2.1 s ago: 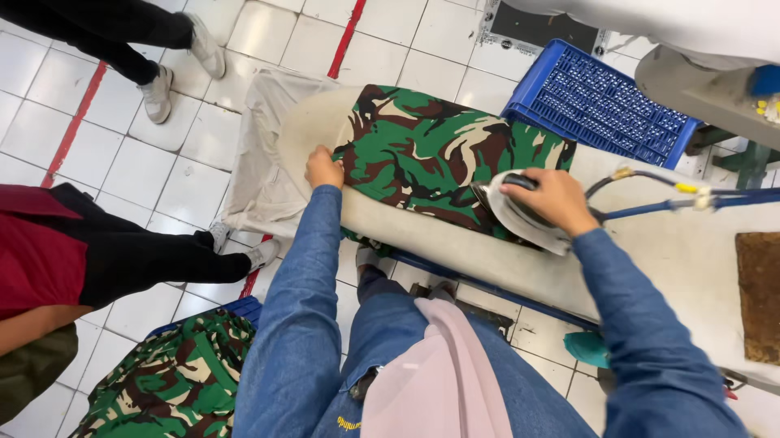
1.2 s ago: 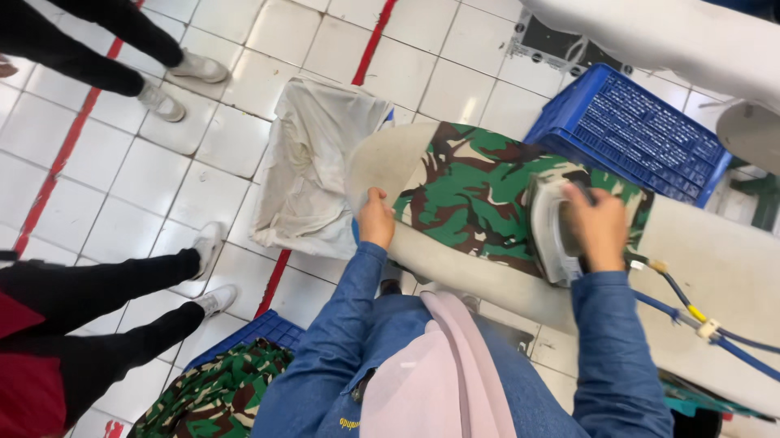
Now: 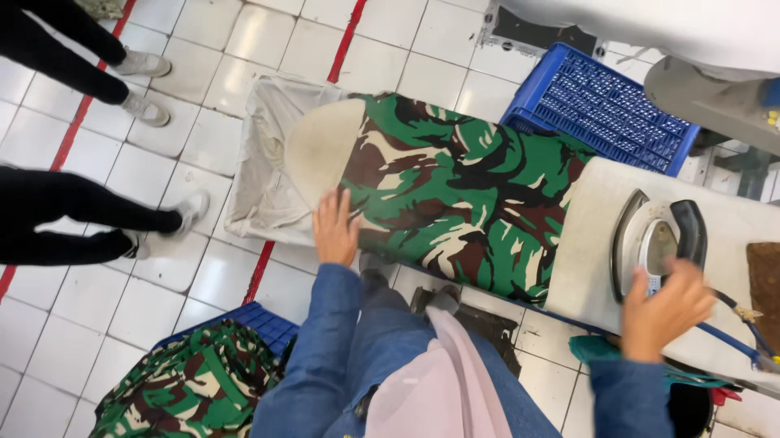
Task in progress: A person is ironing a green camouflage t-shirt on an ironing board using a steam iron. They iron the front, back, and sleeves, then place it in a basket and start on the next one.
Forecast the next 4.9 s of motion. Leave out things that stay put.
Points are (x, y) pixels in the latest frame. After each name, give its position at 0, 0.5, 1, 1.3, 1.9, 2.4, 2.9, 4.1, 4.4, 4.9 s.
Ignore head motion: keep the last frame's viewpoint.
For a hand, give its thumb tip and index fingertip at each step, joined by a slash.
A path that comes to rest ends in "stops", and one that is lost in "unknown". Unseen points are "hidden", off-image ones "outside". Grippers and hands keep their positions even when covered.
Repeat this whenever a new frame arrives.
steam iron with black handle: (656, 246) (442, 258) (478, 104) (472, 230) (630, 196) (676, 269) (700, 269) stops
green camouflage t-shirt: (461, 198) (461, 198) (461, 198) (461, 198) (461, 198) (438, 194) (462, 200) (427, 222) (424, 212) (436, 215)
left hand: (359, 223)/(348, 198) (387, 86)/(366, 96) (406, 96)/(408, 98) (531, 94)/(529, 104) (633, 127)/(637, 113) (360, 161)/(335, 151) (339, 174)/(334, 186) (373, 149)/(357, 120) (368, 142)/(359, 139) (427, 138)/(422, 135)
right hand: (640, 274)/(670, 269) (420, 270)/(432, 256) (475, 58)/(487, 75) (455, 231)/(470, 222) (626, 155)/(628, 167) (675, 237)/(690, 238) (543, 295)/(573, 293) (467, 176)/(470, 184) (410, 148)/(420, 144) (485, 160)/(496, 162)

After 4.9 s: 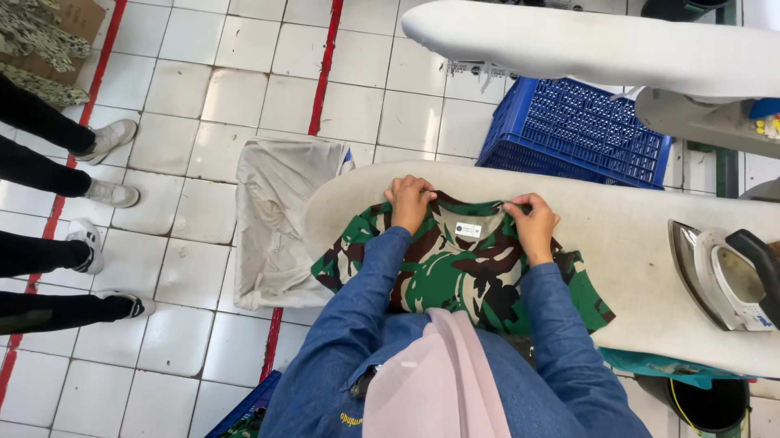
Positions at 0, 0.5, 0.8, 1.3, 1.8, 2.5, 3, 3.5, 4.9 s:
steam iron with black handle: (725, 277) (725, 277) (725, 277) (725, 277) (725, 277) (716, 276) (543, 314) (542, 250) (445, 233)
left hand: (442, 197)/(436, 194) (528, 214)/(511, 195) (524, 214)/(531, 202) (530, 234)/(543, 231) (566, 267)/(581, 241) (563, 271)/(578, 243) (560, 239)/(575, 245) (524, 202)/(526, 183) (382, 226)/(380, 210)
right hand: (502, 208)/(512, 208) (553, 249)/(563, 248) (563, 236)/(575, 237) (565, 240)/(571, 235) (619, 320)/(641, 329) (726, 247)/(736, 238) (563, 279)/(576, 285) (557, 214)/(567, 221) (413, 222)/(426, 206)

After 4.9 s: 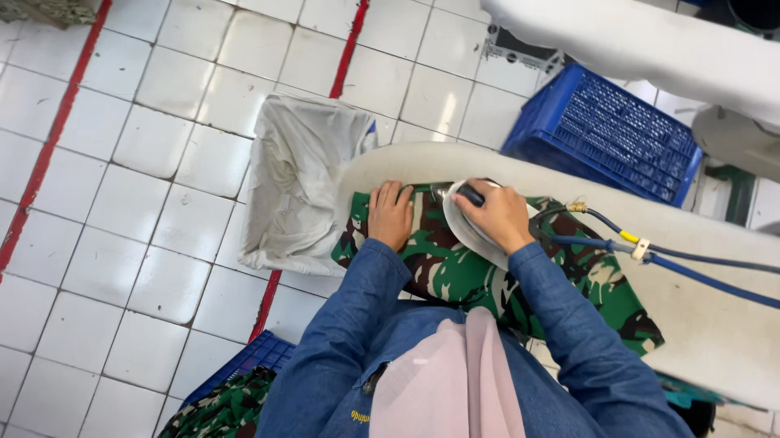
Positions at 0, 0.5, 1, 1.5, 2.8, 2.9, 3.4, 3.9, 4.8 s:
steam iron with black handle: (480, 221) (453, 224) (465, 212) (542, 237) (570, 312) (610, 323) (759, 319) stops
green camouflage t-shirt: (475, 262) (475, 262) (475, 262) (482, 260) (492, 253) (487, 254) (498, 267) outside outside
left hand: (415, 204)/(416, 188) (397, 209)/(413, 190) (409, 202)/(416, 188) (492, 184)/(484, 181) (562, 204)/(558, 194) (549, 175)/(560, 162) (422, 202)/(414, 196) outside outside
right hand: (454, 205)/(467, 191) (431, 202)/(444, 192) (450, 186)/(469, 177) (529, 217)/(540, 205) (592, 277)/(595, 277) (648, 289)/(651, 291) (633, 250)/(655, 233) (563, 321)/(560, 319) outside

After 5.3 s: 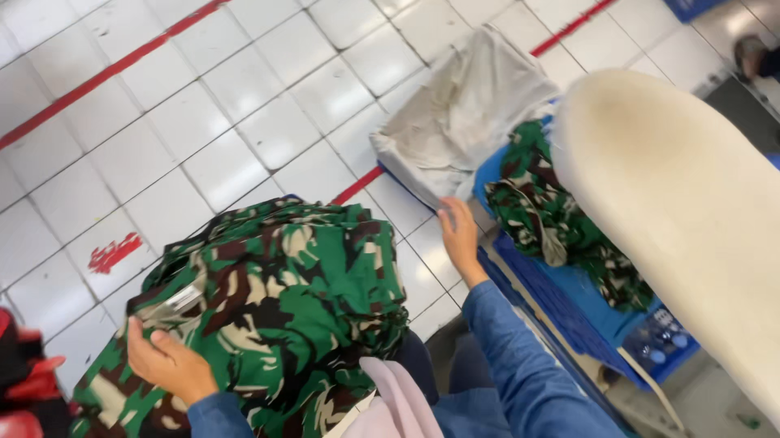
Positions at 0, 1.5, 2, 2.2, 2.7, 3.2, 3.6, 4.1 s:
green camouflage t-shirt: (548, 213) (693, 221) (714, 219) outside (700, 222) (657, 228) (637, 239) (647, 257)
left hand: (152, 340)/(134, 326) (604, 171)/(601, 164) (712, 68)/(693, 70) outside (725, 68)/(696, 32) (587, 140)/(578, 110) (547, 148)/(545, 112) (664, 287)/(703, 264)
right hand: (442, 214)/(440, 203) (688, 239)/(741, 220) (696, 282)/(716, 263) outside outside outside (769, 383)/(760, 391) outside

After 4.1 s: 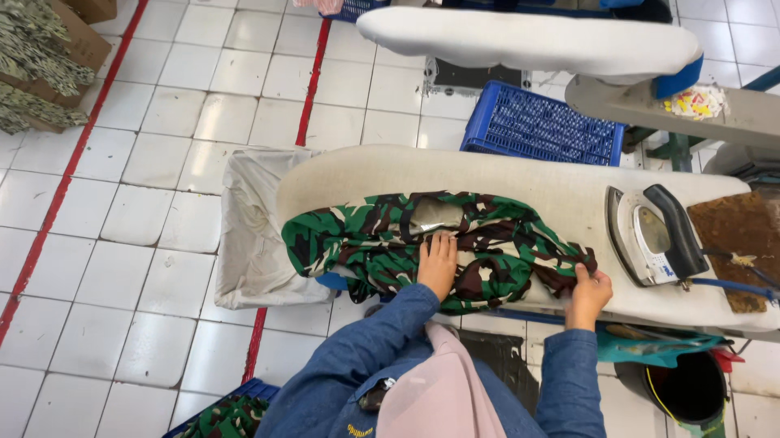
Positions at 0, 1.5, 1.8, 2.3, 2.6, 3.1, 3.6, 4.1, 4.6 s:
steam iron with black handle: (653, 236) (653, 236) (653, 236) (653, 236) (653, 236) (653, 236) (653, 236) (585, 257) (531, 215)
green camouflage t-shirt: (439, 249) (480, 95) (423, 82) (408, 210) stops
left hand: (454, 271)/(456, 241) (244, 23)/outside (323, 5)/outside (366, 267)/(364, 250) (461, 203)/(461, 196) (520, 191)/(515, 173) (524, 241)/(509, 192) (528, 238)/(511, 186) (458, 242)/(458, 201)
right hand: (581, 266)/(593, 271) outside/(755, 75) (603, 25)/(593, 37) (517, 235)/(522, 238) (512, 252)/(519, 256) (516, 245)/(526, 249) (525, 254)/(530, 247) (556, 242)/(565, 236) (501, 212)/(506, 202)

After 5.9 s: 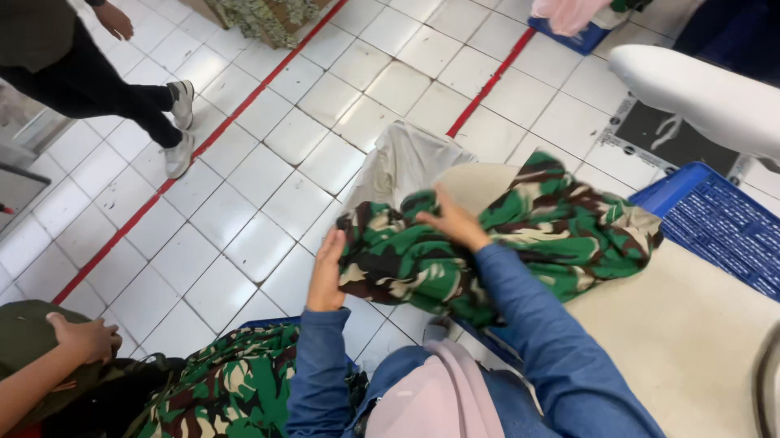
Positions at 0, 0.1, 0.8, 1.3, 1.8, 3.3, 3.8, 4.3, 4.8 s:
steam iron with black handle: (768, 377) (768, 377) (768, 377) (768, 377) (768, 377) (770, 390) (625, 318) (623, 298) outside
green camouflage t-shirt: (500, 243) (448, 255) (463, 312) (493, 329) (514, 307) (488, 266) (488, 266) (488, 266) (498, 271)
left hand: (328, 237)/(328, 229) (264, 245)/(266, 233) (382, 308)/(381, 284) (385, 305)/(383, 297) (445, 242)/(427, 226) (598, 338)/(620, 268) (567, 265)/(588, 243) (587, 278)/(595, 248) (463, 208)/(415, 187)
right hand: (410, 217)/(434, 187) (355, 277)/(347, 265) (588, 354)/(566, 352) (675, 363)/(663, 371) (660, 313)/(683, 319) outside (636, 280)/(647, 292) (623, 260)/(638, 266) outside

